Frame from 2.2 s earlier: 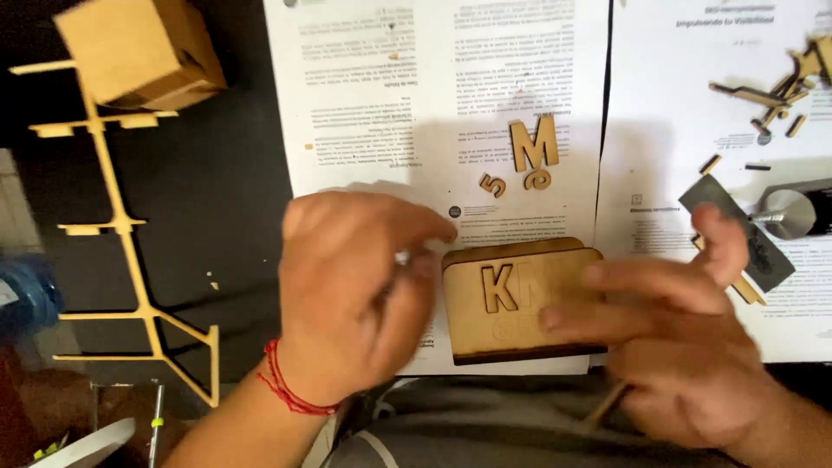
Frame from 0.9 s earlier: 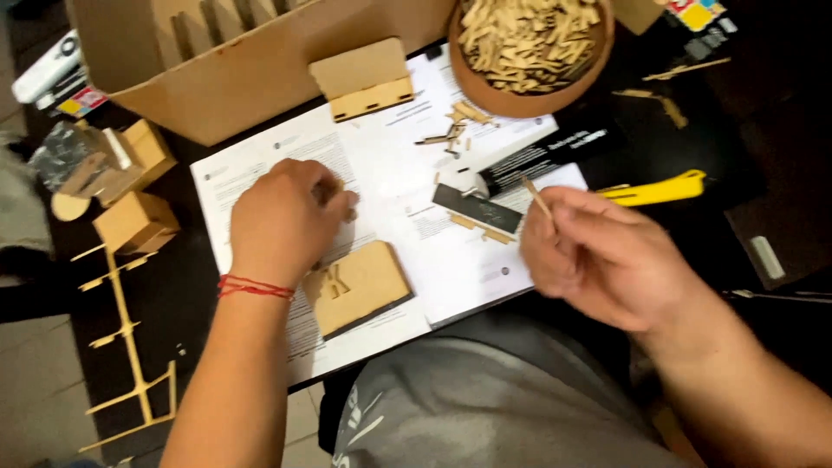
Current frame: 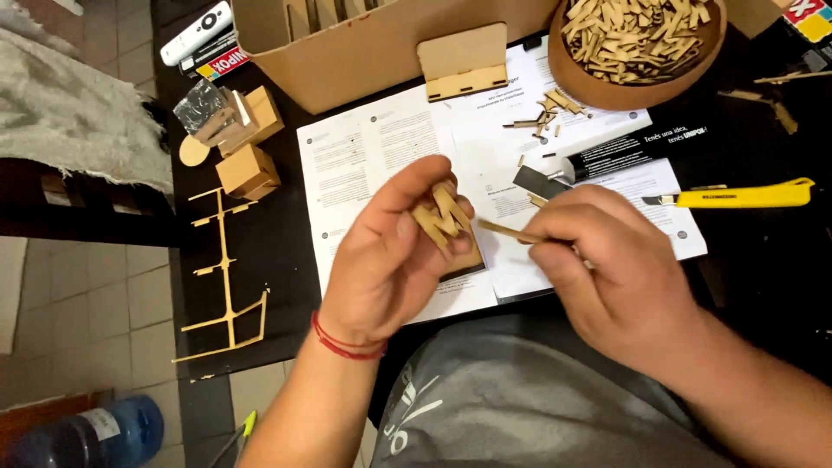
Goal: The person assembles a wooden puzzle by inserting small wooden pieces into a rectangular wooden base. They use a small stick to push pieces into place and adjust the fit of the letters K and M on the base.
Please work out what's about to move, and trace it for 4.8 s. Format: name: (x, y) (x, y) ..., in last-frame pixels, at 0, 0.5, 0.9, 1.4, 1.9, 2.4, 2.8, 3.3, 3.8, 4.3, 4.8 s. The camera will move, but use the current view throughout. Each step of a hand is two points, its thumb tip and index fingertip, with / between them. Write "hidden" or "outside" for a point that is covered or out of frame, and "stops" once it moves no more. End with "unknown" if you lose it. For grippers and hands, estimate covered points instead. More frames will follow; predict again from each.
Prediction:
wooden letter M: (442, 217) (451, 245) (452, 242) (450, 248) (457, 253) (453, 254) (463, 259) (449, 248) (455, 252) (457, 255) (461, 262)
thin wooden stick: (512, 233) (485, 238) (480, 240) (484, 250) (487, 249) (493, 257) (497, 248) (495, 251) (479, 242) (485, 254) (485, 257)
left hand: (411, 223)/(441, 168) (422, 253)/(449, 198) (422, 253)/(435, 190) (420, 255)/(425, 192) (426, 263)/(431, 197) (423, 265)/(425, 198) (434, 269)/(429, 203) (421, 258)/(418, 196) (431, 267)/(422, 206) (432, 272)/(422, 210) (435, 279)/(422, 219)
right hand: (540, 245)/(532, 232) (510, 252)/(504, 242) (502, 254)/(505, 254) (511, 268)/(521, 273) (519, 265)/(514, 295) (531, 271)/(519, 294) (527, 257)/(508, 274) (529, 265)/(513, 250) (516, 251)/(503, 239) (521, 253)/(508, 249) (521, 264)/(499, 250)

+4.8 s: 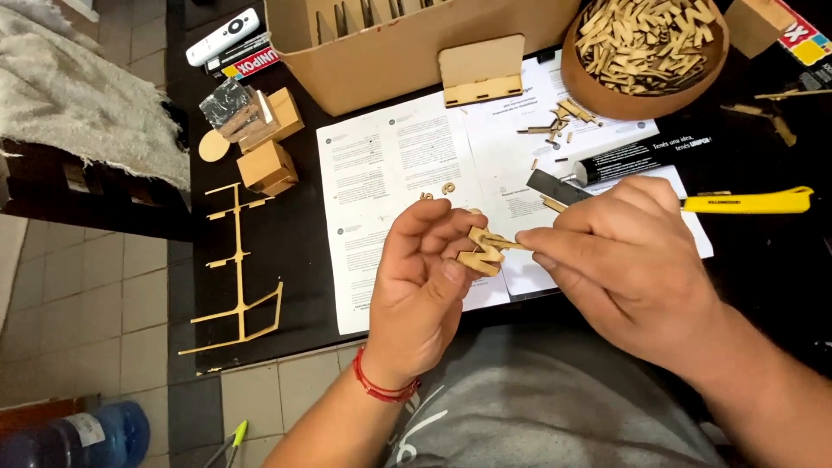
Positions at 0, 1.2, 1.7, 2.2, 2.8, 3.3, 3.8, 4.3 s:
wooden letter M: (484, 251) (478, 250) (478, 246) (486, 255) (481, 247) (522, 182) (678, 144) (672, 144)
thin wooden stick: (508, 244) (519, 247) (509, 253) (505, 260) (520, 255) (662, 172) (575, 202) (563, 192)
left hand: (458, 266)/(445, 210) (453, 265)/(439, 208) (453, 263)/(436, 205) (468, 277)/(446, 223) (457, 271)/(438, 215) (505, 183)/(494, 137) (680, 128)/(710, 100) (667, 128)/(701, 97)
right hand: (543, 252)/(523, 237) (558, 254)/(542, 242) (544, 264)/(527, 247) (546, 271)/(527, 255) (555, 267)/(542, 248) (691, 195)/(681, 182) (595, 219)/(586, 230) (580, 207)/(577, 214)

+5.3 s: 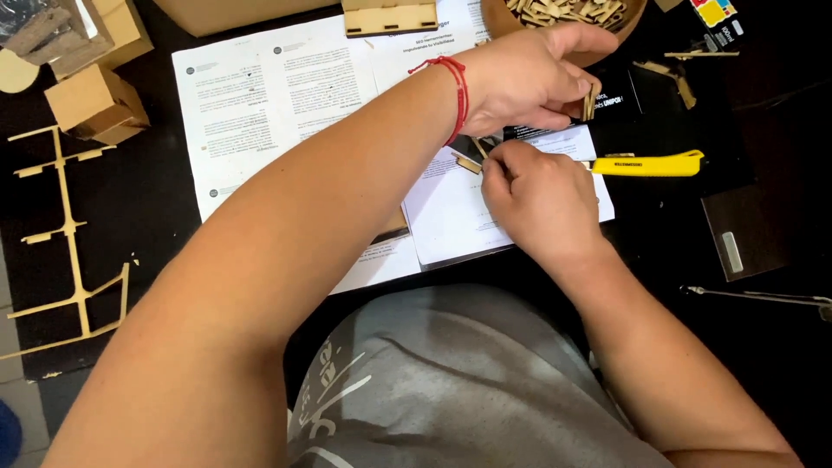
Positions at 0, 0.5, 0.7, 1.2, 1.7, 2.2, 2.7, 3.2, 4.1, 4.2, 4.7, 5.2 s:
wooden letter M: (589, 103) (589, 102) (609, 40) (413, 109) (402, 180) (393, 180) (388, 189) (384, 193) (387, 202) (389, 205) (395, 225) (405, 241)
thin wooden stick: (482, 149) (485, 150) (493, 146) (499, 126) (440, 195) (447, 195) (448, 194) (431, 218) (453, 200) (429, 228) (448, 220) (456, 219)
left hand: (588, 86)/(618, 51) (590, 83)/(619, 47) (608, 19)/(621, 8) (383, 125)/(375, 27) (381, 216)/(345, 97) (394, 227)/(321, 134) (386, 233)/(302, 174) (381, 235)/(292, 174) (363, 235)/(275, 140) (358, 238)/(278, 132) (354, 247)/(287, 125) (362, 253)/(296, 119)
right hand: (499, 167)/(501, 172) (498, 165)/(503, 170) (506, 163)/(506, 155) (531, 142)/(524, 155) (468, 193)/(472, 196) (474, 195)/(480, 209) (467, 197)/(473, 209) (452, 223)/(463, 239) (477, 196)/(487, 214) (467, 213)/(468, 232) (492, 205)/(479, 212) (513, 202)/(488, 206)

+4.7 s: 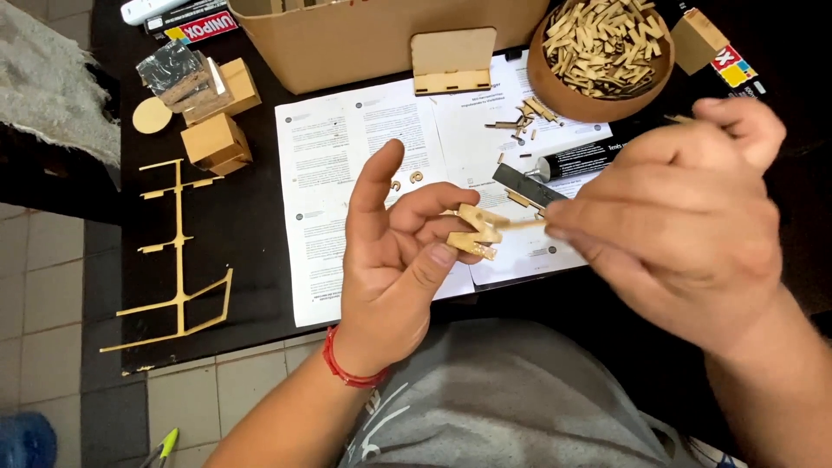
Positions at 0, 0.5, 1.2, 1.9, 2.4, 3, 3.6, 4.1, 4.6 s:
wooden letter M: (477, 231) (485, 244) (489, 249) (491, 253) (493, 260) (507, 278) stops
thin wooden stick: (525, 225) (532, 224) (528, 244) (543, 255) (531, 266) (534, 256) (540, 255) (545, 262) (546, 256)
left hand: (446, 246)/(395, 153) (454, 250)/(403, 149) (458, 255)/(407, 150) (460, 257)/(411, 148) (463, 265)/(414, 153) (474, 284)/(424, 167) (478, 285)/(425, 166) (480, 288)/(427, 169) (480, 284)/(423, 163)
right hand: (564, 211)/(551, 219) (582, 209)/(559, 214) (581, 214)/(555, 237) (601, 225)/(575, 242) (575, 235)/(555, 252) (579, 232)/(564, 240) (590, 223)/(565, 238) (578, 255)/(572, 254) (578, 237)/(575, 253)

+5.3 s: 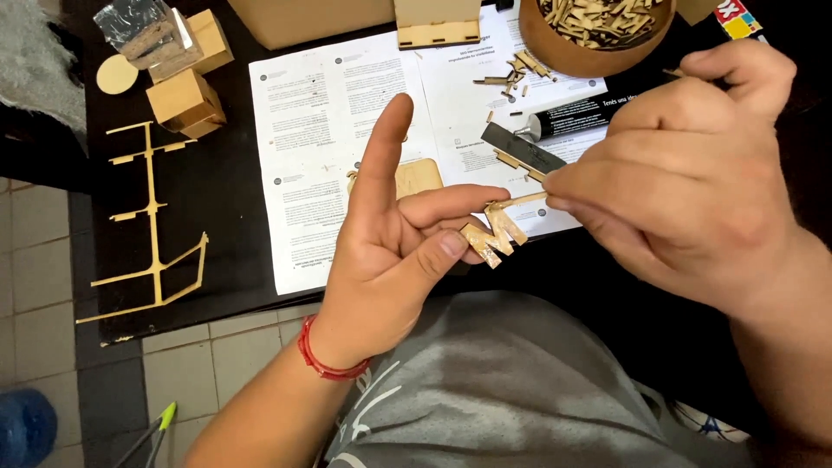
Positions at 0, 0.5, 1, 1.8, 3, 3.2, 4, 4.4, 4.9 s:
wooden letter M: (494, 235) (492, 233) (490, 235) (491, 234) (490, 243) (488, 243) (488, 249) (488, 253) (453, 223)
thin wooden stick: (524, 199) (536, 193) (534, 221) (561, 238) (526, 213) (539, 197) (518, 224) (534, 200) (558, 163)
left hand: (460, 233)/(393, 110) (460, 235)/(392, 109) (452, 234)/(390, 110) (458, 238)/(391, 112) (466, 263)/(381, 147) (466, 262)/(381, 144) (464, 266)/(376, 150) (462, 268)/(372, 153) (431, 237)/(318, 133)
right hand: (572, 170)/(564, 186) (571, 179)/(568, 181) (572, 195)/(560, 206) (601, 224)/(589, 215) (572, 189)/(560, 214) (590, 183)/(573, 208) (570, 201)/(546, 228) (578, 186)/(567, 206) (588, 172)/(576, 168)

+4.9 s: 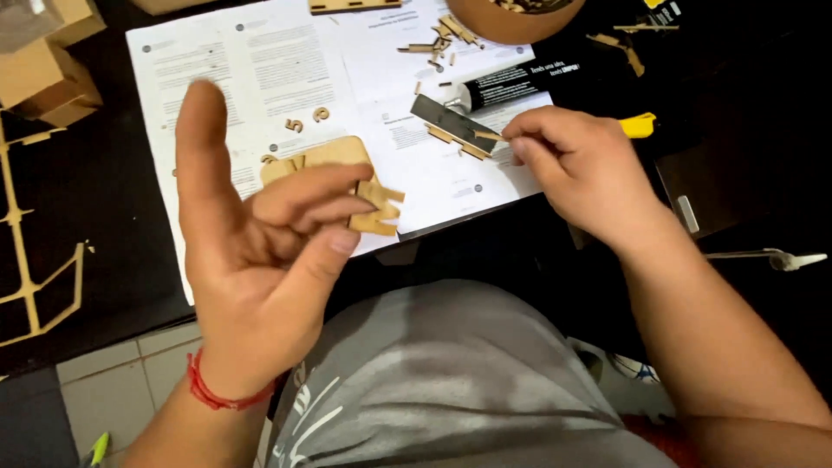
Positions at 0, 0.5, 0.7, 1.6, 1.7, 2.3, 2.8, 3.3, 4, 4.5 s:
wooden letter M: (376, 208) (494, 93) (493, 91) (497, 106) (497, 108) (496, 106) (506, 103) hidden hidden (340, 163)
thin wooden stick: (491, 137) (487, 149) (486, 150) (495, 157) (496, 156) (504, 153) (618, 110) (536, 189) (529, 217) (493, 235)
left hand: (352, 226)/(193, 108) (469, 102)/(417, 33) (471, 99)/(419, 39) (478, 110)/(437, 41) (479, 110)/(438, 43) (476, 109)/(439, 42) (488, 107)/(445, 35) (310, 162)/(330, 165) (311, 148)/(317, 167) (324, 149)/(308, 162)
right hand: (521, 144)/(509, 141) (508, 152)/(501, 153) (506, 156)/(501, 153) (521, 156)/(503, 167) (527, 152)/(508, 163) (531, 150)/(520, 154) (637, 124)/(633, 111) (556, 190)/(550, 184) (547, 218)/(542, 215) (513, 231)/(503, 235)

